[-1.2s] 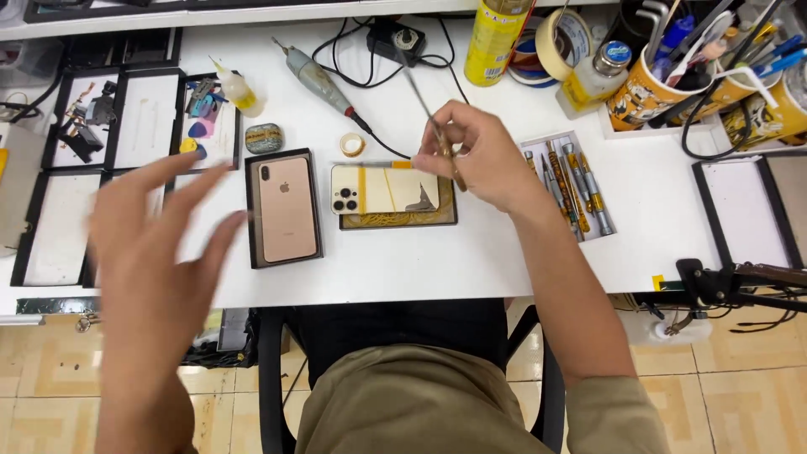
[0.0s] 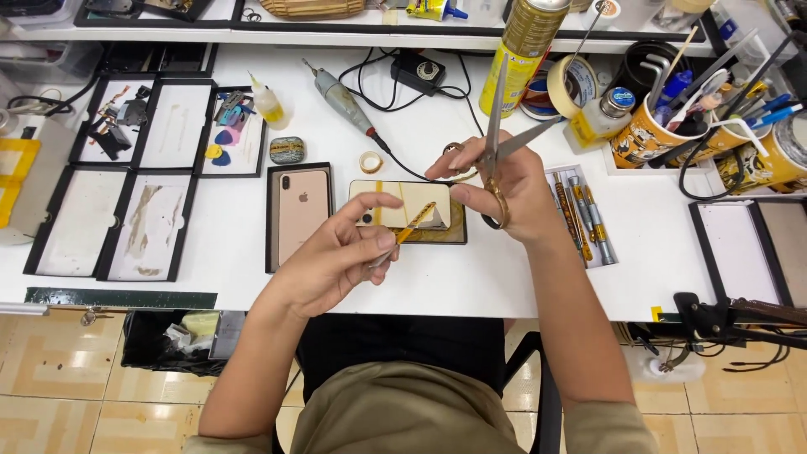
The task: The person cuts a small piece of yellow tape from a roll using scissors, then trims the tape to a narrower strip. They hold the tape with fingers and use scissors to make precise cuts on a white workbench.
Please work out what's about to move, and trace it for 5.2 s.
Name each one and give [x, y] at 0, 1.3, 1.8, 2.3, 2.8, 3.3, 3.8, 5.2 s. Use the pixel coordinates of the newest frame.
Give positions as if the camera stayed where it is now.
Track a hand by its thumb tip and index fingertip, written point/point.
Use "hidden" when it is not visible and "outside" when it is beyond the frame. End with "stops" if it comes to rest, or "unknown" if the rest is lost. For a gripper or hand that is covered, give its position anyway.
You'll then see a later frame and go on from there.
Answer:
metal scissors with brass handles: [492, 158] [453, 143] [455, 146] [473, 141] [421, 159] [443, 159] [449, 164] [438, 175]
metal scalpel with yellow tape band: [406, 232] [361, 86] [368, 116] [356, 109] [328, 112] [377, 122] [391, 125] [389, 133]
left hand: [390, 240]/[402, 205] [378, 109]/[382, 102] [375, 144]/[381, 139] [361, 135]/[367, 130] [332, 143]/[332, 141] [228, 188]/[222, 147] [183, 364]/[187, 353] [203, 378]/[192, 389]
right hand: [443, 192]/[454, 166] [428, 156]/[428, 155] [409, 164]/[436, 152] [424, 155]/[454, 148] [368, 173]/[405, 164] [394, 166]/[428, 164] [406, 172]/[432, 173] [402, 186]/[427, 182]

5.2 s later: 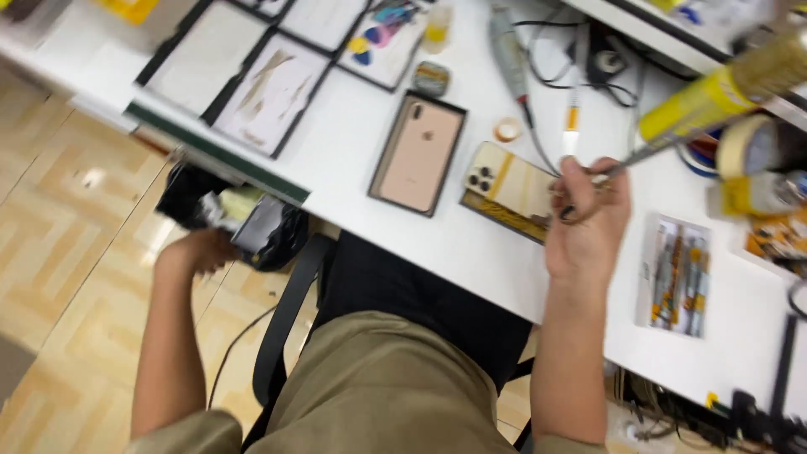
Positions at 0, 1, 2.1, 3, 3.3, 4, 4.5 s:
metal scissors with brass handles: [614, 170] [562, 231] stops
metal scalpel with yellow tape band: [575, 101] [574, 72] [571, 82] [570, 76] [570, 77] stops
left hand: [243, 256]/[229, 261] [594, 103]/[599, 105] [586, 111]/[574, 130] [584, 108]/[565, 130] [582, 111]/[580, 120] [582, 118]/[596, 109] [580, 122]/[596, 110]
right hand: [565, 163]/[595, 171] [532, 253]/[527, 232] [525, 252]/[525, 229] [525, 248]/[528, 229] [527, 249]/[530, 228] stops

